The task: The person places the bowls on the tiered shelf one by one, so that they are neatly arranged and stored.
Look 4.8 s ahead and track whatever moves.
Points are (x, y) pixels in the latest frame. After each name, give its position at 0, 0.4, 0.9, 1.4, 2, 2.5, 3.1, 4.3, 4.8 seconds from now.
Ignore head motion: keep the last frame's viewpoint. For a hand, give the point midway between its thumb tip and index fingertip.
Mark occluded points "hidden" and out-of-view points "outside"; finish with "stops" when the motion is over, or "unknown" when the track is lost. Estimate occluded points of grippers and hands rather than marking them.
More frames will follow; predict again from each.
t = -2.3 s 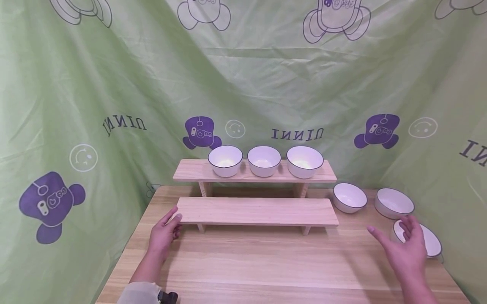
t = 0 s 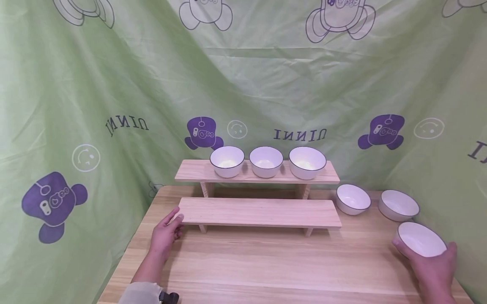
white bowl with dark rim: (421, 241) (421, 241) (420, 241) (422, 240) (416, 237) (407, 234) (399, 233) (378, 226) (369, 223)
right hand: (427, 243) (421, 241) (422, 242) (424, 241) (420, 239) (412, 235) (407, 235) (384, 228) (376, 226)

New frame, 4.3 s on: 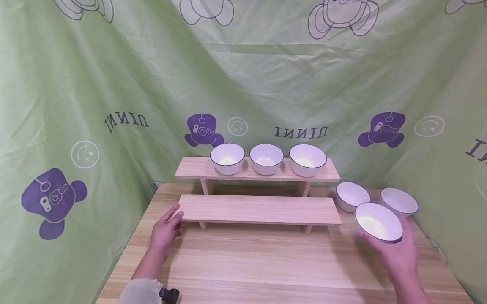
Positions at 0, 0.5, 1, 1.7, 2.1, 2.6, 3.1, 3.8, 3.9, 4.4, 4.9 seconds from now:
white bowl with dark rim: (378, 224) (369, 221) (361, 219) (348, 217) (338, 217) (326, 215) (311, 214) (291, 211) (288, 211) (272, 211) (261, 209)
right hand: (384, 226) (376, 224) (368, 222) (354, 220) (344, 220) (330, 217) (316, 215) (294, 213) (291, 213) (275, 213) (265, 211)

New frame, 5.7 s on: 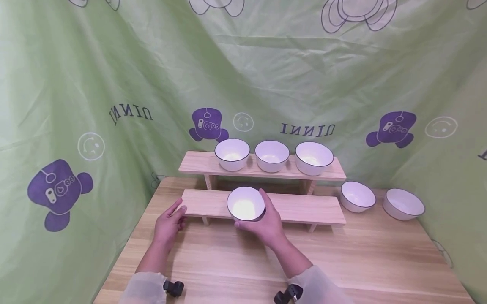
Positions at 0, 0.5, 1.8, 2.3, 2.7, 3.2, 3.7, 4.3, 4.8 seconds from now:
white bowl with dark rim: (246, 205) (233, 203) (217, 199) stops
right hand: (248, 206) (235, 204) (220, 200) (222, 201) (229, 203) (237, 204) (249, 207) (263, 209) (275, 210)

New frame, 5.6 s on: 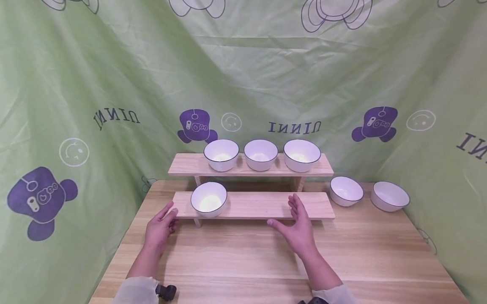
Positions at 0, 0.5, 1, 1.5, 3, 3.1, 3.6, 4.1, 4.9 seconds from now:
right hand: (283, 208) (294, 207) (307, 208) unknown

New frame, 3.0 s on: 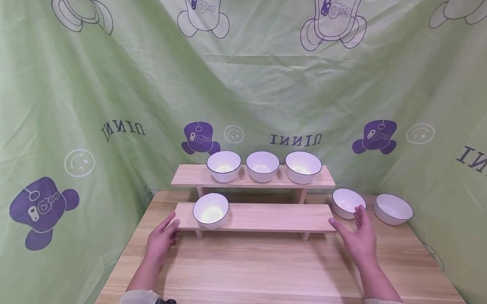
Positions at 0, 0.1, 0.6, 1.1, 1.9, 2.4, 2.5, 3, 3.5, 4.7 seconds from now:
right hand: (350, 213) (351, 213) (356, 212) (356, 210) (353, 206) stops

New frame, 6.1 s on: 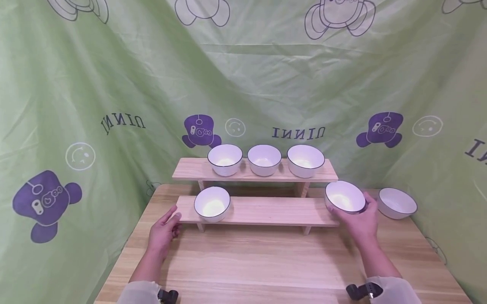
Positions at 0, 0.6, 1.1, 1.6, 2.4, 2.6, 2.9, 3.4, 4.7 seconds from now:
white bowl with dark rim: (345, 198) (336, 200) (329, 204) (320, 206) (304, 206) (300, 206) (292, 207) (276, 206) (260, 204)
right hand: (350, 202) (342, 204) (335, 208) (326, 211) (309, 209) (305, 209) (297, 211) (281, 210) (264, 207)

